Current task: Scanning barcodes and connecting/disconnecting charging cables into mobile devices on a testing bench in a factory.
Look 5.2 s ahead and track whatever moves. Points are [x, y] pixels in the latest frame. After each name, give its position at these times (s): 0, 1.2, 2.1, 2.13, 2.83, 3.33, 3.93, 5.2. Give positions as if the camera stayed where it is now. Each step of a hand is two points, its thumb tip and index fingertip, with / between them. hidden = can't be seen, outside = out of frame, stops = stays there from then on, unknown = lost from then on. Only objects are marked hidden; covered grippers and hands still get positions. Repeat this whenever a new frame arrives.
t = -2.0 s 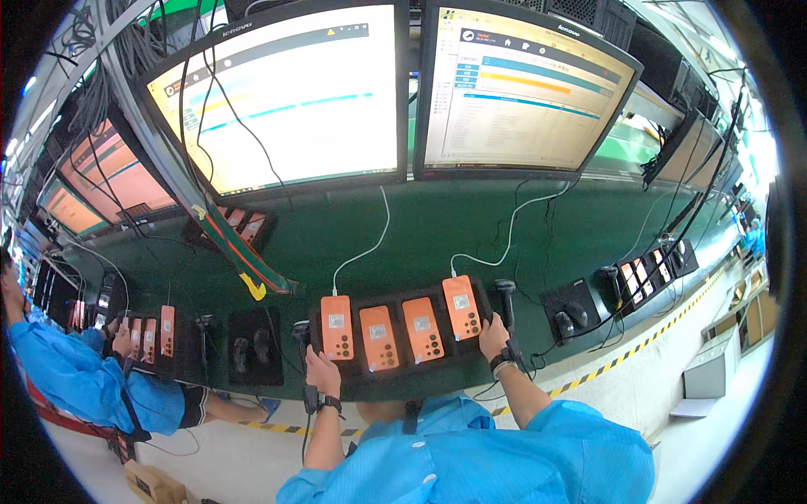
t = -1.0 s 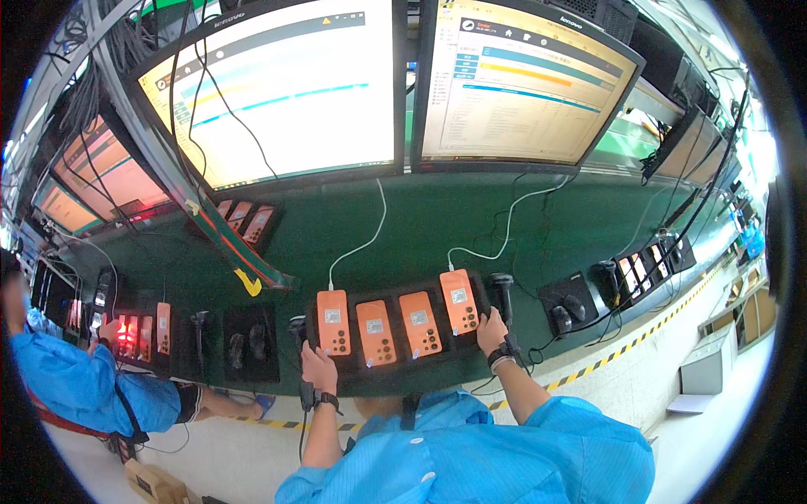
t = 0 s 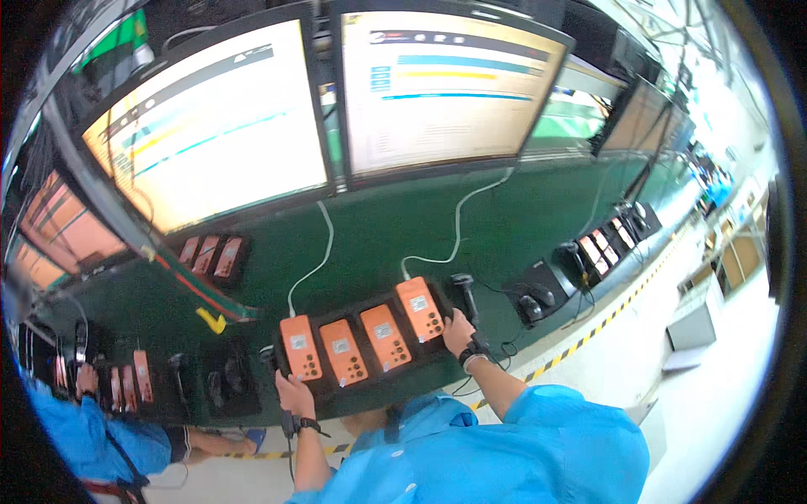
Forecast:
white charging cable: [456, 227] [456, 227] [461, 227] [461, 228] [497, 230] [459, 253] [457, 244] [456, 238]
black barcode scanner: [464, 292] [464, 292] [464, 292] [464, 292] [465, 290] [415, 331] [400, 335] [398, 335]
left hand: [290, 377]/[277, 372] [288, 377]/[273, 370] [388, 328]/[364, 298] stops
right hand: [447, 318]/[454, 312] [441, 305]/[448, 291] [414, 287]/[420, 296] [414, 285]/[420, 294] [460, 300]/[475, 292] [421, 348]/[433, 332] [403, 353]/[413, 335] [397, 350]/[406, 332]

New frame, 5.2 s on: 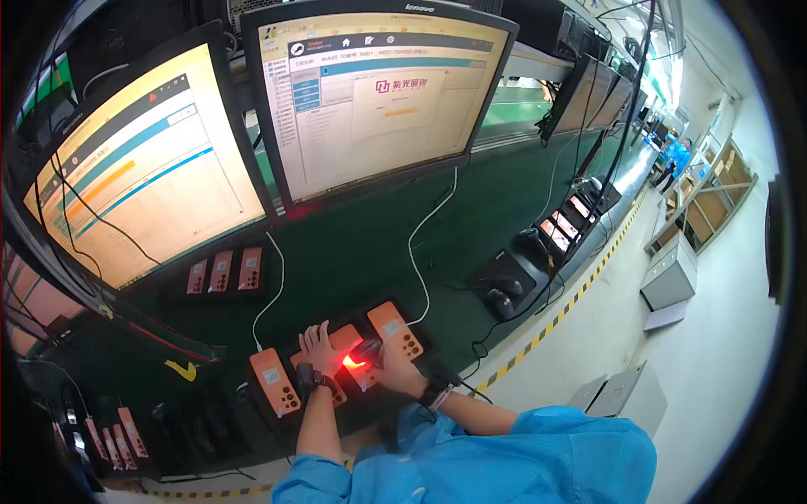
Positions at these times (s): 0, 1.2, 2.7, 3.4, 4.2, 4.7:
orange phone: [356, 358] [365, 354] [350, 346] [348, 337] stops
white charging cable: [411, 246] [447, 234] [384, 246] stops
white charging cable: [279, 292] [279, 292] [279, 292] [285, 300] [306, 283] [308, 282]
black barcode scanner: [369, 353] [426, 299] stops
black barcode scanner: [245, 397] [245, 397] [245, 397] [254, 396] [307, 408] [312, 391]
left hand: [355, 345]/[324, 321] [358, 351]/[351, 354] [289, 384]/[284, 381] [259, 399]/[258, 403] [325, 416]/[322, 419] [328, 398]/[324, 399]
right hand: [371, 367]/[376, 347] [429, 307]/[432, 306] [330, 318]/[333, 304] [262, 362]/[270, 361] [320, 370]/[315, 343] [319, 370]/[311, 343]

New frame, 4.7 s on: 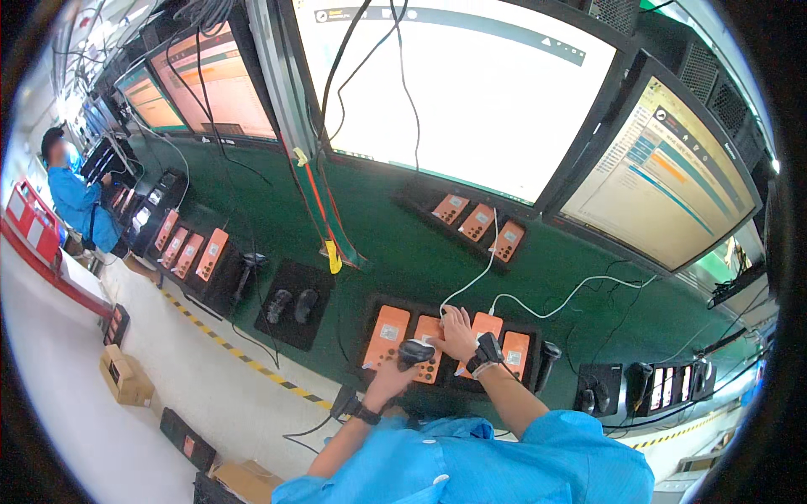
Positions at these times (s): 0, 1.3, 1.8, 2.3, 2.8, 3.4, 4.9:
orange phone: [427, 340] [427, 340] [427, 340] [438, 363] [437, 368] [433, 350] [443, 333]
white charging cable: [485, 270] [493, 275] [499, 285] [528, 284] [515, 291] [501, 266] [501, 266]
black barcode scanner: [414, 354] [366, 318] [352, 309] [353, 315] [353, 315] [353, 315] hidden
black foam tray: [464, 217] [464, 217] [464, 217] [464, 217] [464, 217] [464, 217] [549, 244]
orange phone: [507, 242] [507, 242] [507, 242] [507, 242] [507, 242] [507, 242] [576, 263]
orange phone: [477, 222] [477, 222] [477, 222] [477, 222] [477, 222] [477, 222] [558, 247]
orange phone: [450, 208] [450, 208] [450, 208] [450, 208] [450, 208] [450, 208] [542, 233]
left hand: [419, 369]/[413, 366] [378, 328]/[358, 323] [358, 315]/[346, 301] [439, 356]/[439, 347] [437, 362]/[439, 353] [431, 331]/[430, 324] [555, 280]/[547, 272]
right hand: [428, 341]/[443, 316] [429, 343]/[446, 330] [430, 353]/[443, 346] [464, 343]/[460, 340] [447, 354]/[448, 352] [468, 386]/[471, 376] outside

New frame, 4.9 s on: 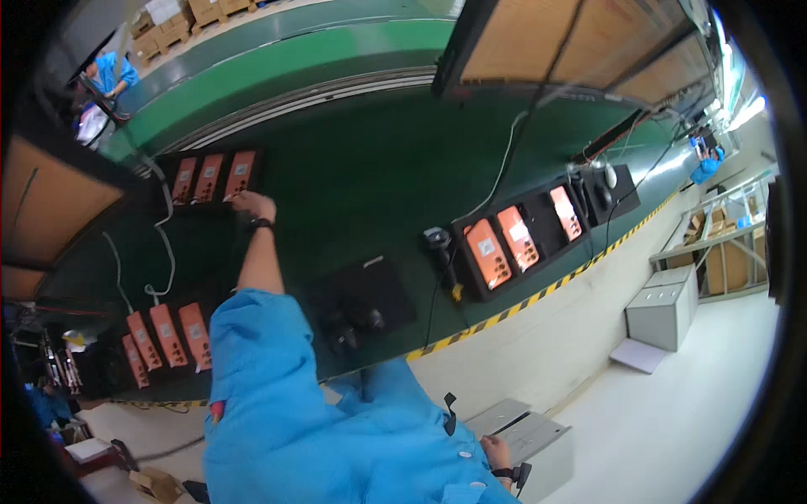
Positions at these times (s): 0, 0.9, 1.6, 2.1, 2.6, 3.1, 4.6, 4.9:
black foam tray: [202, 180] [287, 171] [408, 174] [506, 158] [534, 233] stops
orange phone: [240, 175] [333, 148] [458, 153] [561, 155] [579, 208] [565, 216] [553, 227] [559, 222]
orange phone: [208, 178] [300, 162] [424, 163] [526, 152] [557, 221] [550, 218] stops
orange phone: [183, 180] [264, 175] [389, 171] [492, 151] [527, 238] stops
left hand: [256, 196]/[242, 195] [359, 175]/[351, 157] [467, 347]/[466, 344] [468, 211]/[457, 206] [456, 266]/[437, 252] [529, 234]/[522, 218] [556, 227]/[542, 224] [561, 218]/[553, 211]
right hand: [482, 438]/[482, 436] [545, 322]/[542, 322] [458, 152]/[457, 158] [577, 177]/[570, 171] [585, 230]/[573, 222] [564, 197]/[570, 189] [544, 183]/[540, 183] [556, 183]/[552, 183]

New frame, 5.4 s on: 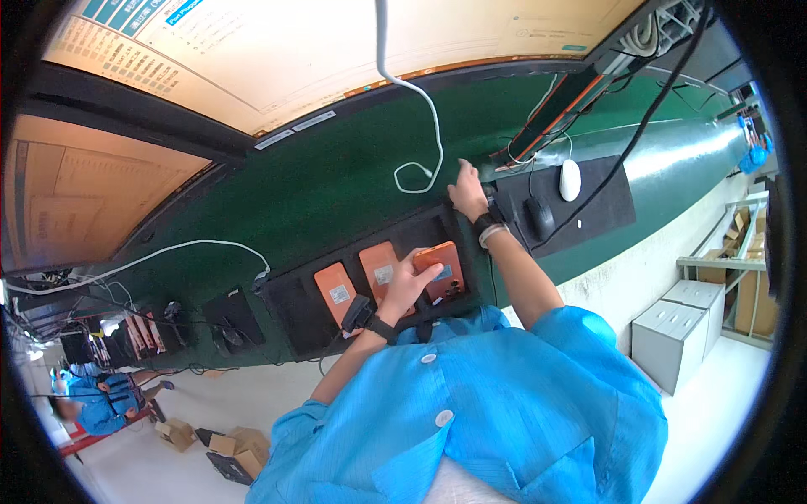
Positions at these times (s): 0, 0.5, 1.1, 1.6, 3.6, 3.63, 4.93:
orange phone: [439, 271] [441, 272] [444, 271] [443, 271] [428, 249] stops
white charging cable: [436, 132] [427, 171] [492, 225] [482, 216] [434, 158] stops
white charging cable: [189, 243] [189, 243] [189, 243] [189, 243] [217, 274] [219, 278] [258, 203]
black barcode scanner: [261, 285] [261, 285] [261, 285] [261, 285] [330, 320] [329, 319] [264, 297]
left hand: [439, 266]/[437, 254] [438, 266]/[438, 257] [444, 266]/[445, 255] [445, 257]/[444, 247] [343, 330]/[345, 333] [340, 329]/[342, 332] [361, 291]/[360, 279]
right hand: [453, 186]/[460, 163] [411, 196]/[408, 192] [443, 242]/[438, 238] [447, 247]/[441, 233] [350, 286]/[335, 254] [350, 286]/[336, 253] [371, 282]/[375, 279]

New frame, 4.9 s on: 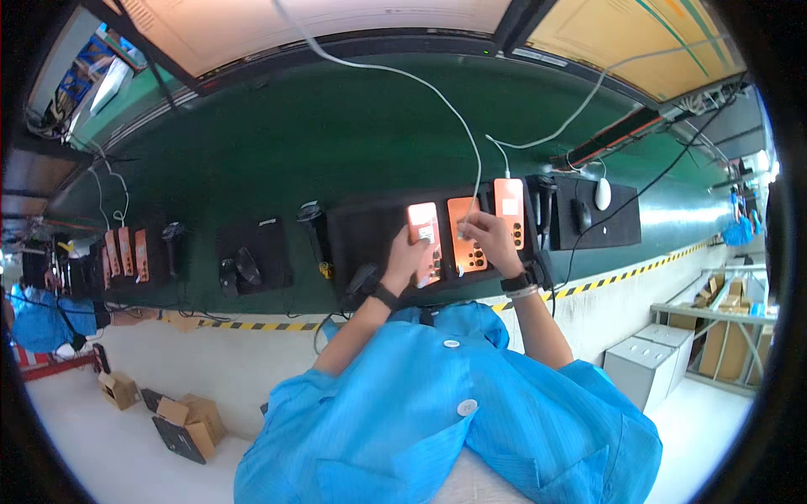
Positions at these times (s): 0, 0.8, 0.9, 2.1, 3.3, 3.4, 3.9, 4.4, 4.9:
white charging cable: [122, 184] [122, 184] [122, 184] [122, 184] [122, 184] [122, 184] [125, 196] [134, 184] [185, 176]
orange phone: [425, 242] [429, 245] [428, 244] [414, 219] stops
white charging cable: [441, 98] [397, 94] [382, 86] [382, 118] stops
left hand: [431, 242]/[428, 232] [422, 244]/[417, 229] [419, 245]/[412, 228] [294, 391]/[299, 385] [171, 345]/[178, 344] [165, 339]/[171, 337] [129, 310]/[133, 309] [117, 273]/[109, 266] [116, 268]/[115, 266]
right hand: [461, 227]/[460, 228] [430, 231]/[428, 218] [428, 229]/[426, 215] [299, 376]/[296, 364] [140, 245]/[145, 235] [136, 228]/[139, 214] [130, 225]/[140, 225] [137, 215]/[143, 216] [178, 240]/[190, 229]

